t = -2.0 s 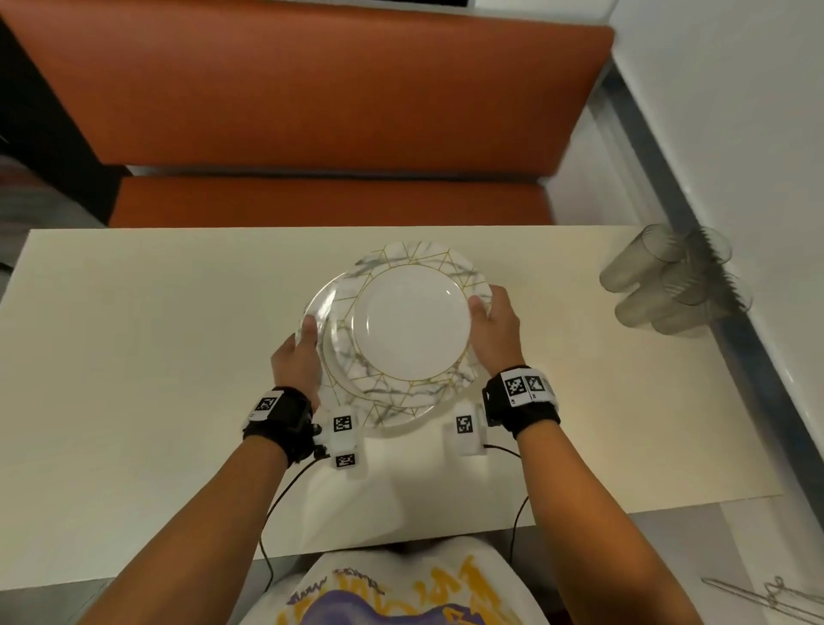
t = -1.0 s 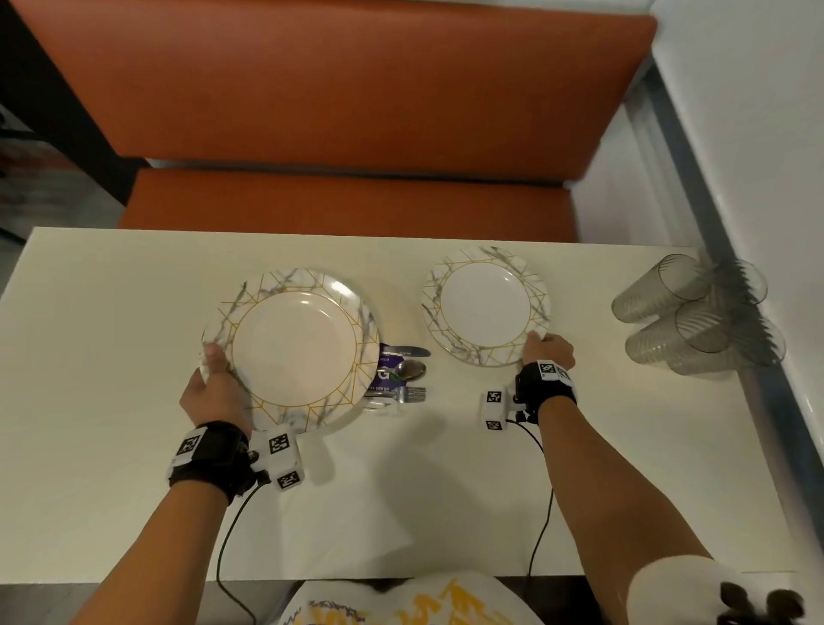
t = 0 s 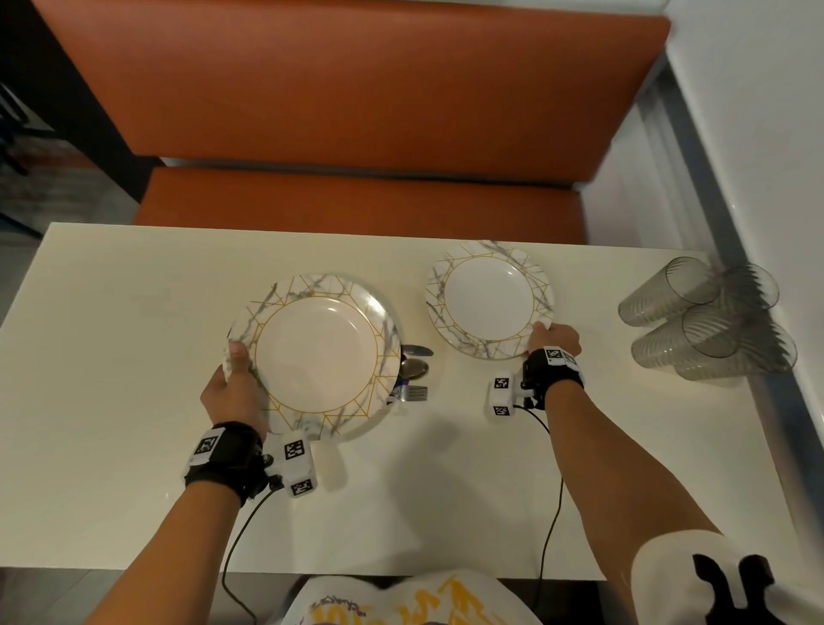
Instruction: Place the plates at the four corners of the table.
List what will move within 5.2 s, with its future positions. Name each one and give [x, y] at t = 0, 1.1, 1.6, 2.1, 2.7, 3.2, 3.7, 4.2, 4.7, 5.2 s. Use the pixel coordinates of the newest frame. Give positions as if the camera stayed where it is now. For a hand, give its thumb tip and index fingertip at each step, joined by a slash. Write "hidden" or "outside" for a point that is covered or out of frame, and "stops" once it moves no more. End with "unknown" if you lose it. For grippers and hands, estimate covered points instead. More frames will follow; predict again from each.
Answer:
white marble-rimmed plate: [317, 354] [409, 388] [503, 481] [505, 487] [503, 485] [485, 493] stops
white marble-rimmed plate: hidden [318, 395] [294, 415] [309, 417] [308, 421] [305, 435] [290, 347] [287, 289] [278, 288] [268, 286]
left hand: [235, 341]/[255, 348] [244, 377]/[259, 390] [213, 399]/[233, 428] [232, 400]/[246, 437] [236, 403]/[245, 438] [217, 406]/[221, 453] [105, 420]/[135, 461] [87, 444]/[130, 477] [97, 431]/[140, 455] [106, 429]/[146, 455]
right hand: [536, 328]/[531, 341] [469, 372]/[487, 350] [563, 502]/[582, 491] [562, 512]/[584, 508] [565, 506]/[585, 499] [357, 434]/[376, 426] [343, 325]/[352, 318] [336, 291]/[334, 285] [330, 298]/[331, 298] [313, 298]/[310, 283]

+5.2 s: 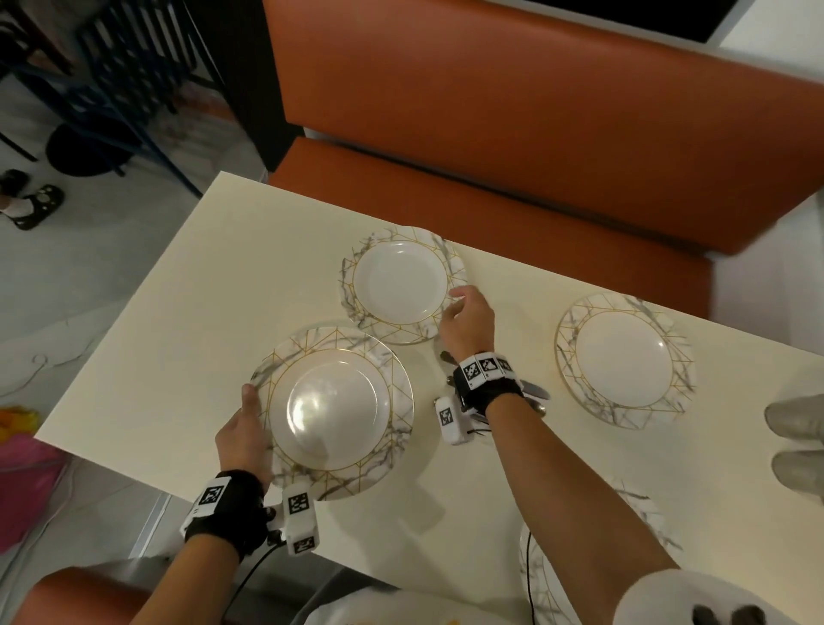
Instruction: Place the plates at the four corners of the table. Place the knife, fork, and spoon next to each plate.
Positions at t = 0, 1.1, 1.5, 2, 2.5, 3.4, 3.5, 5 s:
white marble-rimmed plate: [330, 410] [326, 461] stops
bunch of silver knives: [499, 368] [499, 368] [499, 368] [499, 368] [481, 370] [484, 375] [484, 376] [396, 371]
left hand: [250, 385]/[273, 418] [271, 434]/[267, 417] [266, 428]/[264, 409] [330, 400]/[342, 394] [466, 366]/[469, 361] [475, 369]/[481, 366] [472, 370]/[479, 366] [393, 402]/[389, 397]
right hand: [452, 311]/[453, 295] [389, 464]/[404, 437] [397, 464]/[407, 447] [482, 433]/[472, 427] [512, 379]/[514, 363] [512, 383]/[513, 377] [516, 384]/[512, 374] [440, 467]/[436, 469]

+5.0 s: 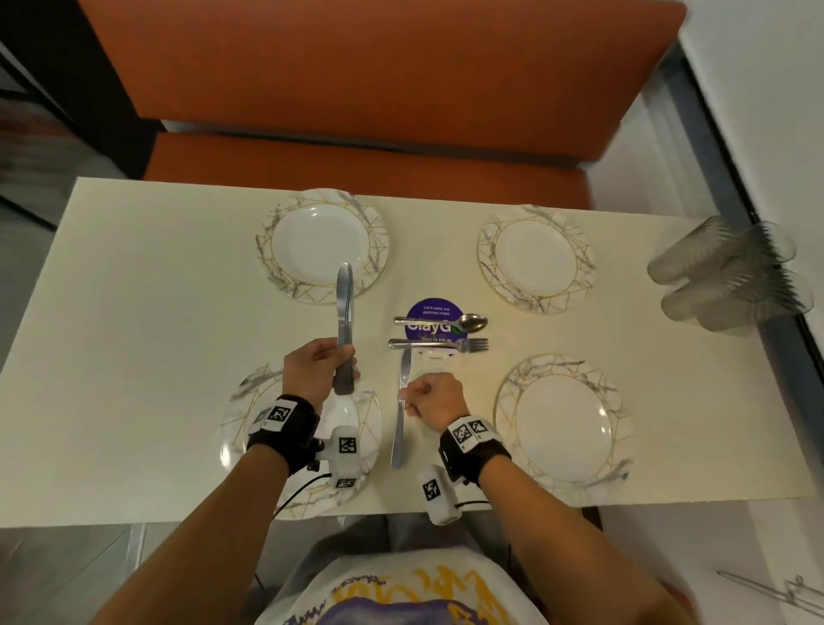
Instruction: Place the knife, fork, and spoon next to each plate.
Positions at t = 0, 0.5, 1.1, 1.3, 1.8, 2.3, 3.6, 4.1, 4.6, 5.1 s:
bunch of silver knives: [344, 329] [343, 355] [348, 354] [352, 355] [354, 358] [376, 360] [556, 341] [550, 342] [552, 341] [502, 345]
silver table knife: [400, 407] [403, 429] [399, 432] [400, 432] [395, 436] stops
left hand: [350, 351]/[346, 349] [351, 374]/[347, 371] [353, 376]/[350, 374] [357, 375]/[355, 372] [358, 379]/[356, 377] [379, 378]/[377, 375] [552, 362]/[555, 364] [545, 362]/[551, 357] [541, 362]/[547, 358] [482, 368]/[488, 357]
right hand: [411, 397]/[409, 401] [404, 407]/[413, 402] [400, 417]/[400, 379] [407, 408]/[407, 377] [393, 426]/[391, 386] [416, 380]/[413, 368] [652, 414]/[650, 413] [641, 422]/[643, 421] [628, 364]/[625, 366] [533, 310]/[531, 312]

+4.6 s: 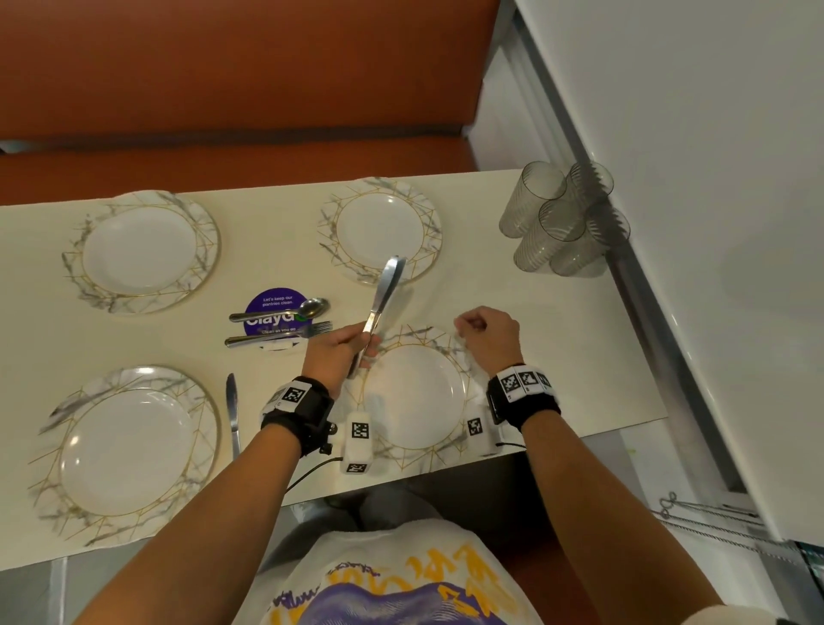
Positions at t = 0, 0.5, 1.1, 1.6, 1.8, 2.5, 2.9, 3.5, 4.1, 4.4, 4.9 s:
bunch of silver knives: [376, 313] [310, 326] [208, 298] [266, 301] [288, 297] hidden hidden hidden hidden hidden hidden
silver table knife: hidden hidden hidden hidden hidden [359, 264] [374, 264] [372, 261] [367, 259] [357, 255] [246, 260]
left hand: [366, 336]/[375, 331] [294, 353]/[300, 341] [178, 296]/[178, 293] [262, 290]/[253, 270] [287, 287]/[280, 267] [295, 224]/[292, 222] [308, 228]/[301, 227] [310, 247]/[300, 222] [309, 245]/[301, 218] [296, 241]/[290, 219] [231, 245]/[238, 247]
right hand: [458, 323]/[458, 325] [333, 286]/[335, 287] [281, 319]/[275, 308] [273, 328]/[278, 324] [290, 297]/[302, 295] [361, 269]/[364, 268] [378, 268]/[380, 269] [373, 267]/[375, 265] [370, 264]/[371, 263] [358, 262]/[360, 260] [250, 265]/[251, 263]

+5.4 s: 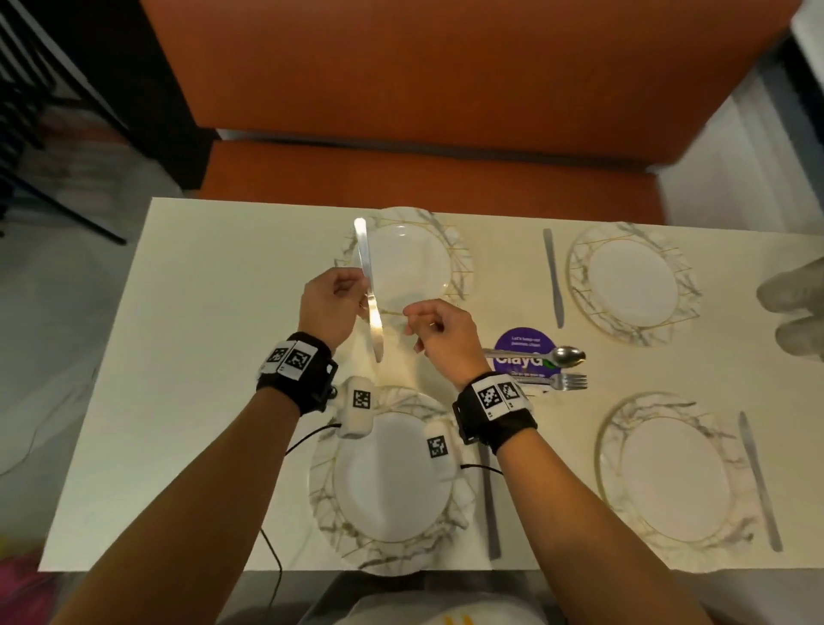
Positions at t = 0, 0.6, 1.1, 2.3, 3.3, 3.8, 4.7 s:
silver table knife: [368, 289] [319, 282] [321, 281] [317, 263] stops
bunch of silver spoons: [538, 356] [538, 356] [538, 356] [538, 356] [559, 331] [553, 339] [474, 398]
left hand: [360, 285]/[362, 280] [313, 272]/[317, 273] [319, 288]/[315, 262] [370, 275]/[372, 262] [547, 332]/[546, 320] [554, 335]/[561, 338] [476, 396]/[479, 392]
right hand: [417, 318]/[406, 314] [434, 325]/[424, 319] [434, 326]/[424, 320] [491, 339]/[482, 331] [589, 325]/[586, 322] [566, 312]/[570, 308] [519, 440]/[519, 444]

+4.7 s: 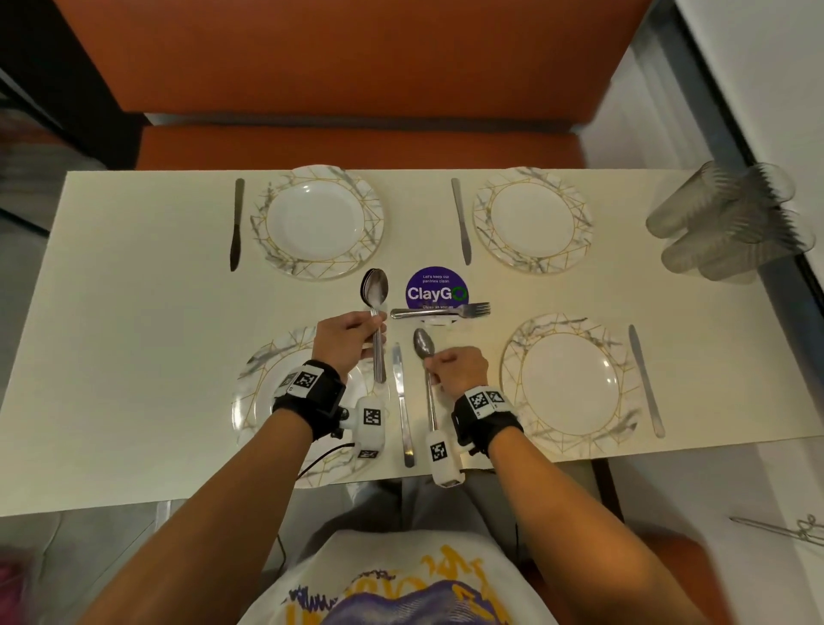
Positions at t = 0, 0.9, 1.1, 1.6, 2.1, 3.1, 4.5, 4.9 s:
bunch of silver spoons: [376, 322] [381, 336] [383, 336] [449, 328] [562, 313] [557, 315] [479, 300] [427, 268]
silver spoon: [427, 378] [426, 397] [427, 396] [429, 389] stops
silver spoon: hidden hidden hidden hidden [631, 309] [687, 369] [680, 381] [680, 381]
left hand: [378, 320]/[383, 318] [383, 332]/[385, 333] [388, 331]/[387, 335] [459, 325]/[453, 326] [585, 311]/[578, 314] [568, 323]/[585, 318] [475, 320]/[482, 311] [411, 259]/[411, 264]
right hand: [428, 362]/[429, 366] [419, 382]/[428, 387] [428, 374]/[432, 384] [462, 317]/[459, 318] [608, 302]/[602, 306] [668, 368]/[664, 370] [518, 273]/[514, 276] [467, 288]/[468, 277]

